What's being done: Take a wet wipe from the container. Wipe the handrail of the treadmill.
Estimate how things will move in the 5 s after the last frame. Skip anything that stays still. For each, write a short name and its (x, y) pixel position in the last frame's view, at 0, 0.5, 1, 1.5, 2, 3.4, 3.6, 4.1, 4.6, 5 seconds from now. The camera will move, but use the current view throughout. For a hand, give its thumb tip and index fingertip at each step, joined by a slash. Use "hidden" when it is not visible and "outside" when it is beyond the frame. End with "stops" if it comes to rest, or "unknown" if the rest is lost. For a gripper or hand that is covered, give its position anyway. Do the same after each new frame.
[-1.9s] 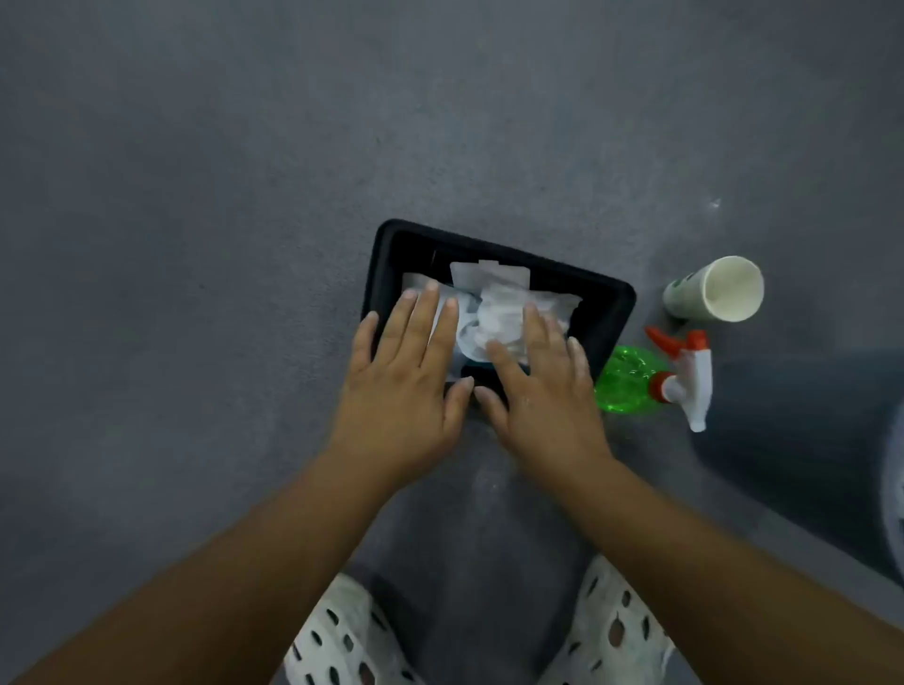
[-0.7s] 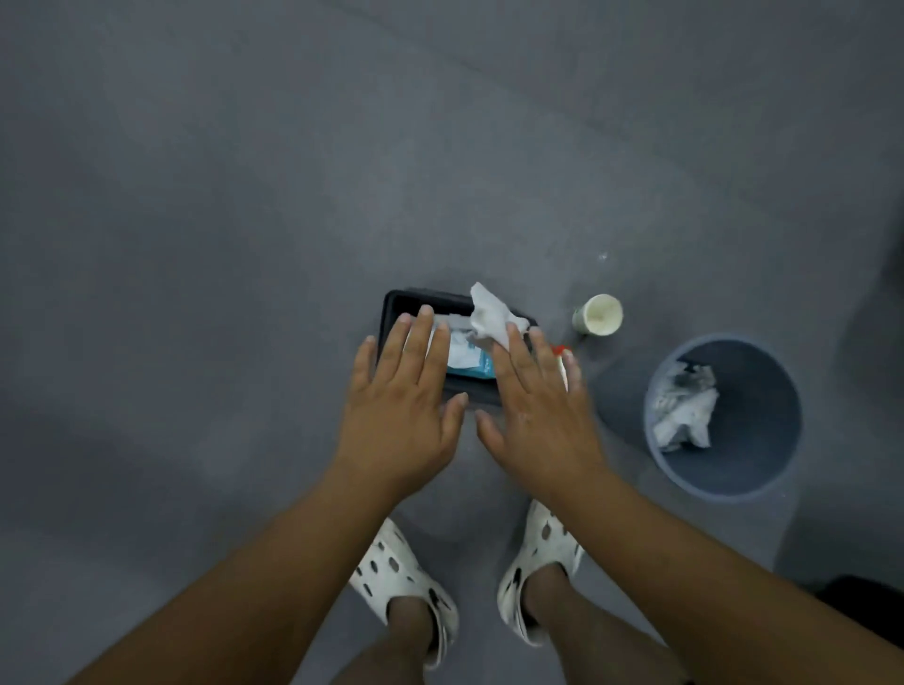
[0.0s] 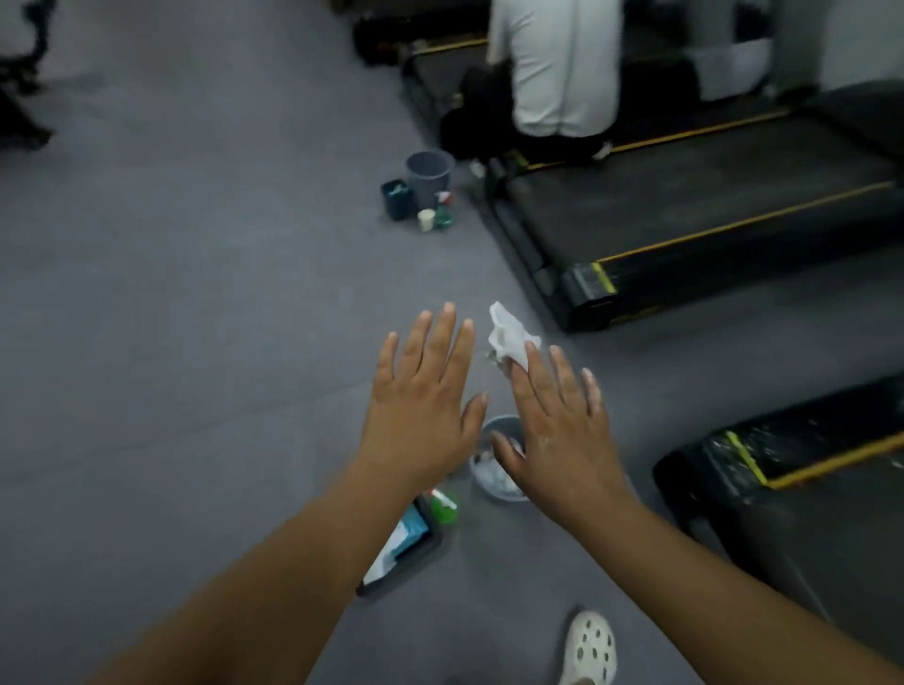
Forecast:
white wet wipe: (510, 336) outside outside outside hidden hidden hidden hidden hidden hidden
left hand: (479, 393)/(460, 325) outside outside outside unknown
right hand: (496, 433)/(516, 360) outside outside outside unknown

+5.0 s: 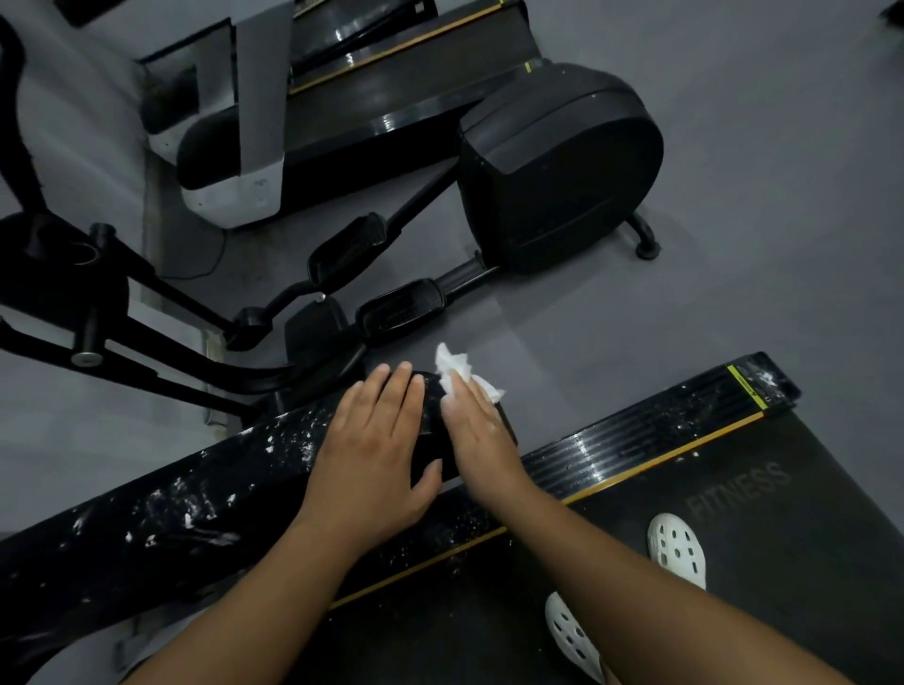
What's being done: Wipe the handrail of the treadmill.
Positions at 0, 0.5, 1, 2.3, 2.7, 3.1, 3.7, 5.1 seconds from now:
white wet wipe: (463, 377) (445, 406) (444, 373) (361, 426) (364, 430) (359, 404) (319, 395) (232, 436)
left hand: (435, 459)/(409, 380) (427, 463)/(387, 378) (411, 468)/(366, 377) (353, 488)/(302, 408) (351, 498)/(291, 420) (342, 506)/(284, 424) (333, 497)/(267, 409) (215, 540)/(158, 446)
right hand: (449, 392)/(447, 361) (425, 462)/(435, 399) (409, 415)/(436, 360) (349, 481)/(345, 432) (351, 496)/(357, 429) (361, 434)/(346, 404) (341, 434)/(293, 421) (178, 506)/(226, 444)

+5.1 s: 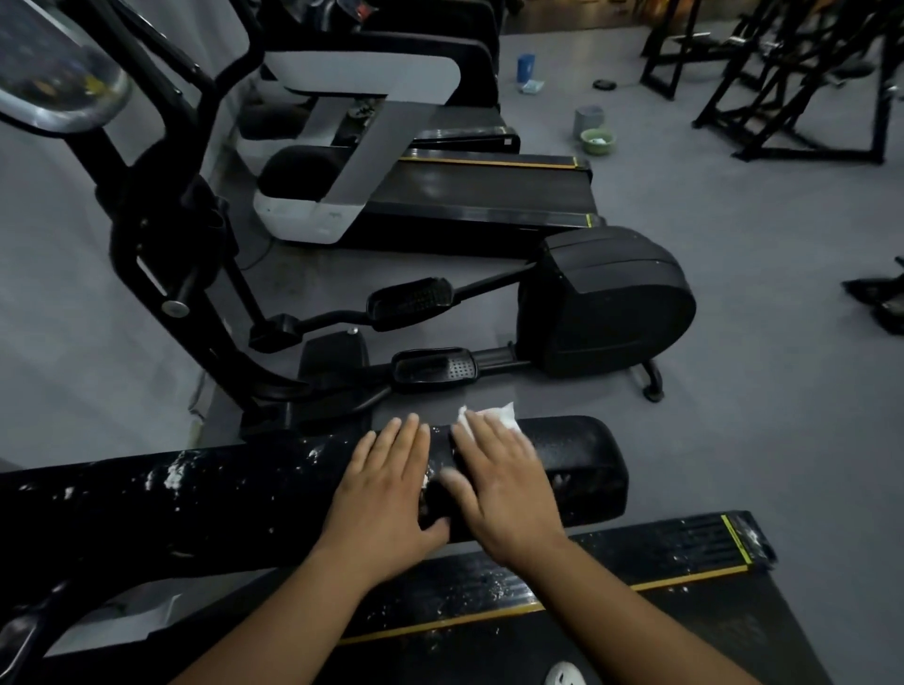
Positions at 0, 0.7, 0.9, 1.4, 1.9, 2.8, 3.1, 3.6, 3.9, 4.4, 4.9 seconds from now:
white wet wipe: (489, 422) (470, 422) (477, 447) (461, 423) (410, 434) (381, 458) (368, 433) (353, 463) (332, 446) (326, 464) (326, 428)
left hand: (456, 504)/(423, 410) (432, 522)/(402, 423) (420, 516)/(386, 418) (397, 525)/(365, 426) (383, 524)/(360, 425) (359, 522)/(326, 428) (352, 519)/(322, 426) (328, 519)/(291, 430) (321, 523)/(284, 431) (297, 522)/(254, 433) (288, 533)/(254, 443)
right hand: (448, 464)/(456, 428) (425, 461)/(451, 412) (465, 501)/(467, 444) (422, 457)/(448, 409) (367, 484)/(394, 427) (374, 533)/(367, 464) (369, 459)/(361, 436) (347, 510)/(340, 467) (317, 479)/(319, 438) (326, 510)/(323, 461) (312, 450)/(328, 424)

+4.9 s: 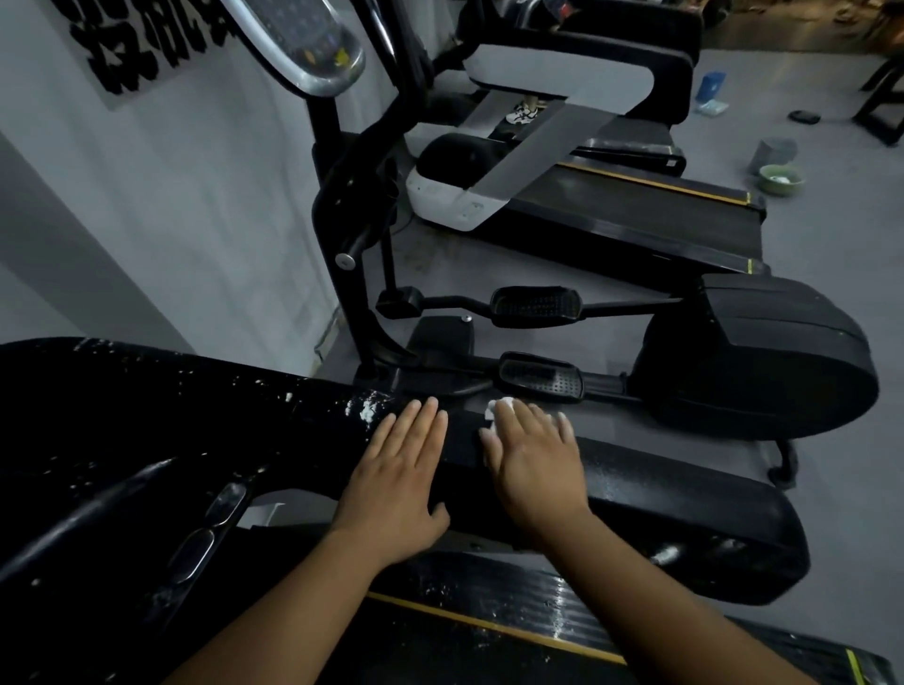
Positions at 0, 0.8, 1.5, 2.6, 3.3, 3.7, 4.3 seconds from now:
white wet wipe: (500, 411) (462, 401) (425, 388) (355, 374) (311, 374) (312, 368) (335, 403)
left hand: (448, 496)/(438, 404) (414, 490)/(409, 398) (349, 456)/(333, 368) (274, 463)/(291, 382) (256, 439)/(242, 353) (244, 440)/(231, 353) (281, 456)/(273, 370)
right hand: (490, 428)/(497, 406) (439, 424)/(453, 398) (397, 404)/(420, 384) (326, 395)/(359, 370) (295, 401)/(314, 372) (289, 384)/(316, 363) (319, 448)/(340, 405)

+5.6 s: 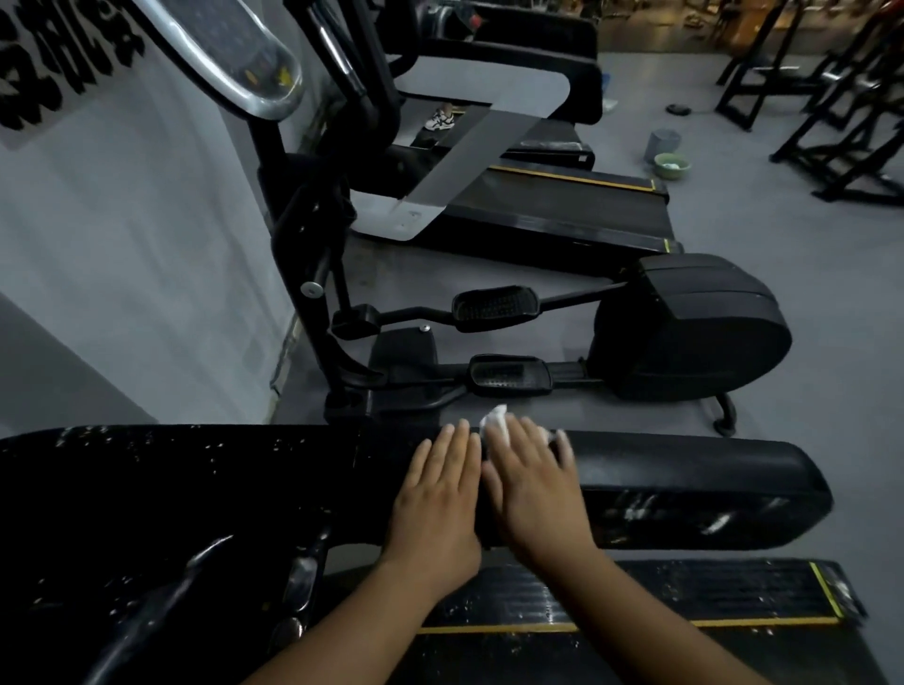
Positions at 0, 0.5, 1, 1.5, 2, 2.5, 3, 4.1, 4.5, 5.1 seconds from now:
white wet wipe: (501, 425) (545, 452) (620, 462) (630, 459) (668, 488) (764, 504) (753, 511) (772, 529) (735, 523) (729, 519)
left hand: (467, 510)/(465, 423) (494, 524)/(490, 441) (600, 540)/(599, 457) (588, 552)/(589, 464) (638, 536)/(626, 487) (674, 527)/(685, 500) (673, 525)/(687, 503) (675, 522)/(690, 502) (678, 527)/(692, 505) (698, 524)/(716, 499)
right hand: (488, 462)/(493, 422) (560, 484)/(550, 446) (626, 517)/(620, 469) (625, 503)/(619, 451) (644, 529)/(664, 485) (738, 524)/(768, 496) (707, 527)/(732, 507) (714, 543)/(760, 522) (714, 540)/(748, 509) (710, 535)/(737, 515)

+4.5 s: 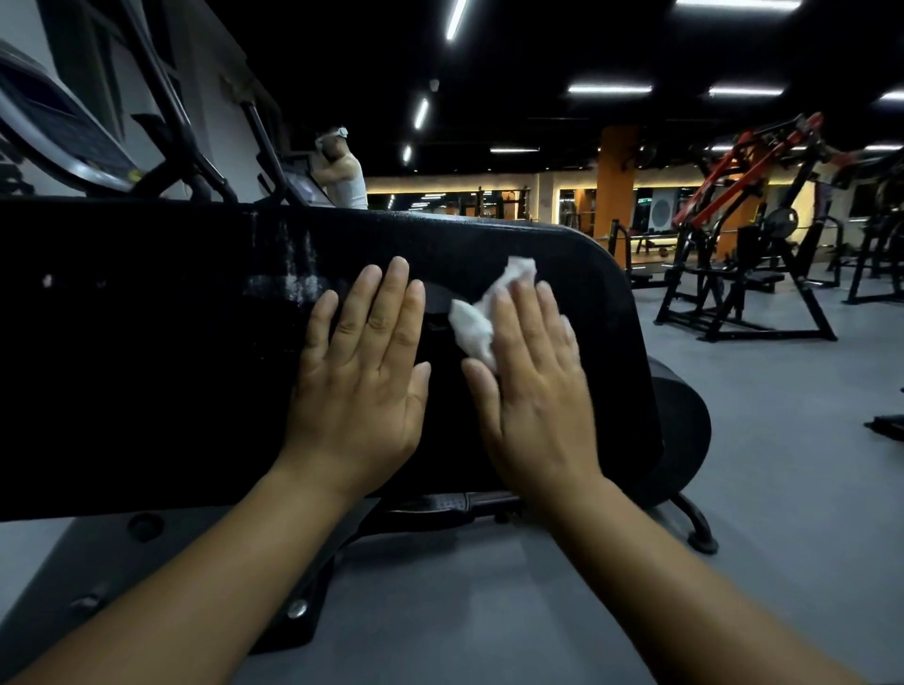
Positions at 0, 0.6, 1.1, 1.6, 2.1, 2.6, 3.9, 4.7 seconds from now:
white wet wipe: (492, 311) (521, 358) (599, 329) (557, 353) (498, 393) (614, 459) (471, 255) (486, 251)
left hand: (423, 356)/(405, 276) (455, 348)/(448, 273) (463, 348)/(448, 275) (465, 376)/(458, 301) (449, 444)/(444, 373) (537, 429)/(542, 363) (438, 370)/(423, 285) (408, 370)/(378, 272)
right hand: (474, 352)/(502, 286) (512, 405)/(526, 345) (591, 358)/(617, 302) (552, 381)/(575, 320) (498, 439)/(503, 377) (600, 473)/(641, 428) (477, 293)/(472, 231) (441, 295)/(474, 227)

